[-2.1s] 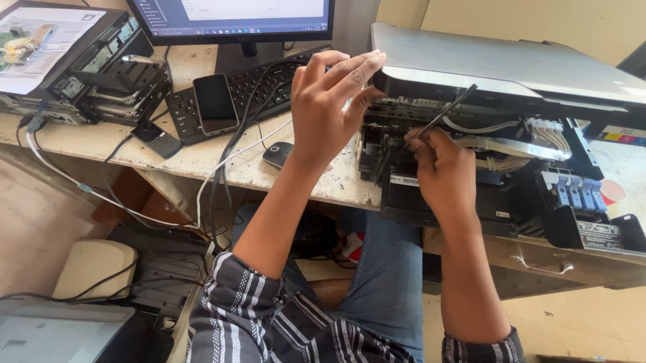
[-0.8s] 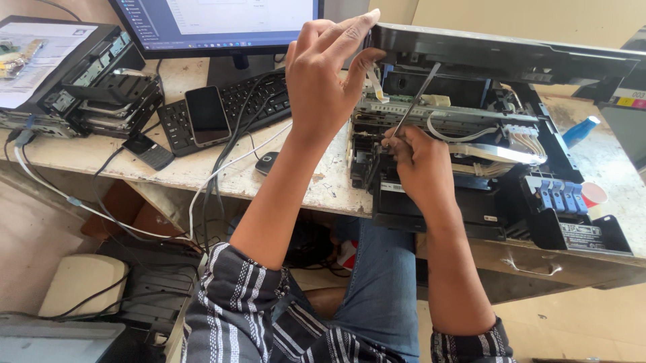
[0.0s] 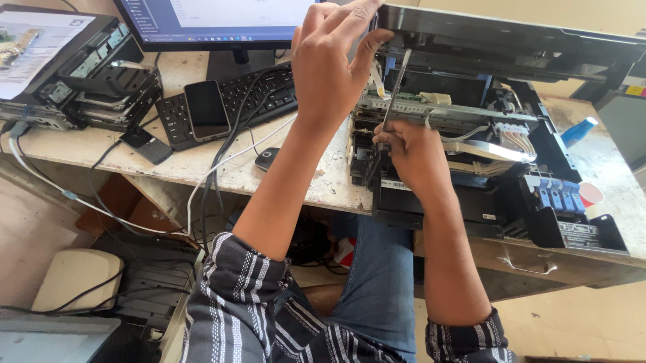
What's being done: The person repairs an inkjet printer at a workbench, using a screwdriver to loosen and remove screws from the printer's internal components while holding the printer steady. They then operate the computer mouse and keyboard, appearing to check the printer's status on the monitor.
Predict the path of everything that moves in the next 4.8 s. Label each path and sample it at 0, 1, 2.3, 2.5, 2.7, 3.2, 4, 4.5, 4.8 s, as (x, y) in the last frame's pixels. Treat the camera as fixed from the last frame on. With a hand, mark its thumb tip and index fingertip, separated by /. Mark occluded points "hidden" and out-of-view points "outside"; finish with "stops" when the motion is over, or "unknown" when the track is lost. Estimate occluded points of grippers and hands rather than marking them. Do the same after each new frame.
printer scanner lid: (510, 42) (507, 47) (498, 55) (498, 55) (499, 50) (498, 54) (497, 55) (506, 58) (506, 58)
long metal screwdriver: (387, 117) (390, 118) (384, 119) (383, 119) (381, 118) (374, 120) stops
left hand: (391, 32)/outside (388, 37)/(376, 1) (380, 45)/(371, 17) (380, 43)/(371, 23) (380, 35)/(375, 23) (379, 38)/(372, 25) (381, 47)/(369, 25) (265, 122)/(264, 103) (291, 141)/(283, 116)
right hand: (384, 132)/(379, 128) (385, 136)/(378, 131) (386, 137)/(376, 130) (388, 138)/(376, 130) (387, 138)/(373, 132) (377, 135)/(368, 130) (393, 146)/(376, 125) (346, 255)/(351, 250) (495, 249)/(496, 239)

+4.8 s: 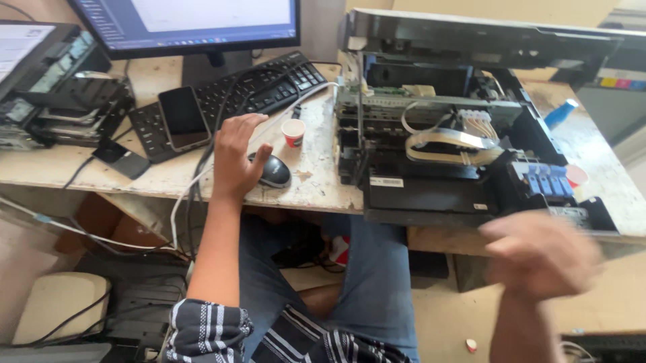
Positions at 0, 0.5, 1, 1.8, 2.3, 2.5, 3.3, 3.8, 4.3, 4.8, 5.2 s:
left hand: (275, 143)/(265, 118) (285, 154)/(272, 134) (336, 149)/(329, 113) (326, 151)/(325, 123) (319, 148)/(325, 126) (321, 147)/(326, 130) (320, 141)/(323, 132) (324, 139)/(325, 131) (318, 135)/(324, 131) (325, 145)/(330, 139) (327, 147)/(332, 141)
right hand: (489, 238)/(488, 228) (623, 151)/(594, 158) (582, 159)/(555, 131) (587, 161)/(549, 141) (598, 157)/(544, 158) (598, 159)/(547, 164) (578, 158)/(551, 164) (579, 157)/(563, 158) (580, 157)/(558, 161) (579, 158)/(545, 168) (579, 157)/(548, 167)

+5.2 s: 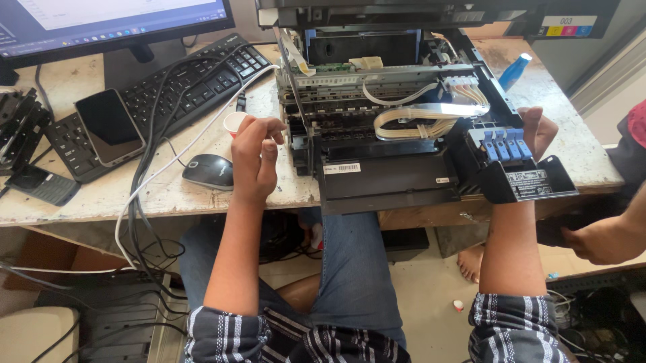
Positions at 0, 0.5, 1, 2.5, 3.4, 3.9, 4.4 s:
left hand: (274, 138)/(283, 129) (274, 137)/(283, 129) (274, 137)/(285, 130) (274, 135)/(282, 128) (292, 148)/(283, 99) (306, 149)/(284, 99) (317, 150)/(288, 98)
right hand: (537, 111)/(509, 125) (538, 111)/(507, 128) (538, 112)/(508, 125) (545, 105)/(512, 121) (500, 150)/(510, 138) (468, 147)/(475, 132) (473, 141)/(482, 127)

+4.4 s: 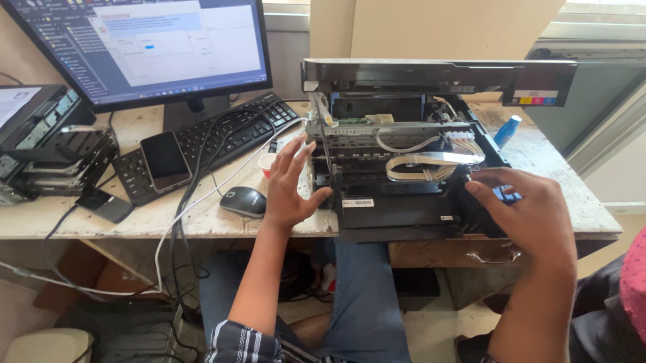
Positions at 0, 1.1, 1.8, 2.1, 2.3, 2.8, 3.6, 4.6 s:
left hand: (334, 189)/(312, 144) (333, 192)/(325, 166) (329, 187)/(315, 157) (328, 185)/(312, 153) (324, 183)/(309, 154) (295, 162)/(299, 153) (299, 164)/(305, 159) (309, 181)/(306, 160)

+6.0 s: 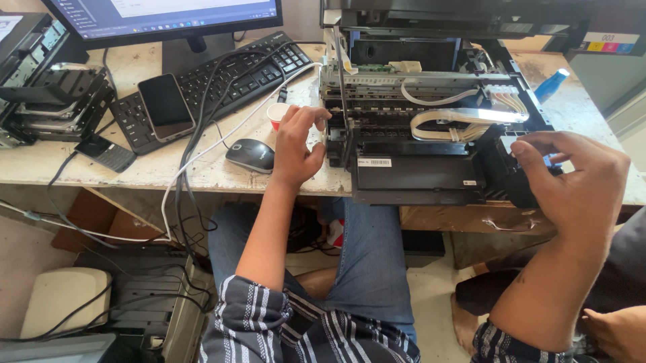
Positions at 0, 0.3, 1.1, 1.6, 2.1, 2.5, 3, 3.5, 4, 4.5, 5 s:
left hand: (318, 143)/(326, 117) (318, 143)/(326, 117) (318, 141)/(323, 111) (295, 131)/(308, 101) (295, 133)/(308, 102) (297, 134)/(313, 107) (301, 132)/(315, 110) (303, 132)/(316, 111) (304, 132)/(319, 114) stops

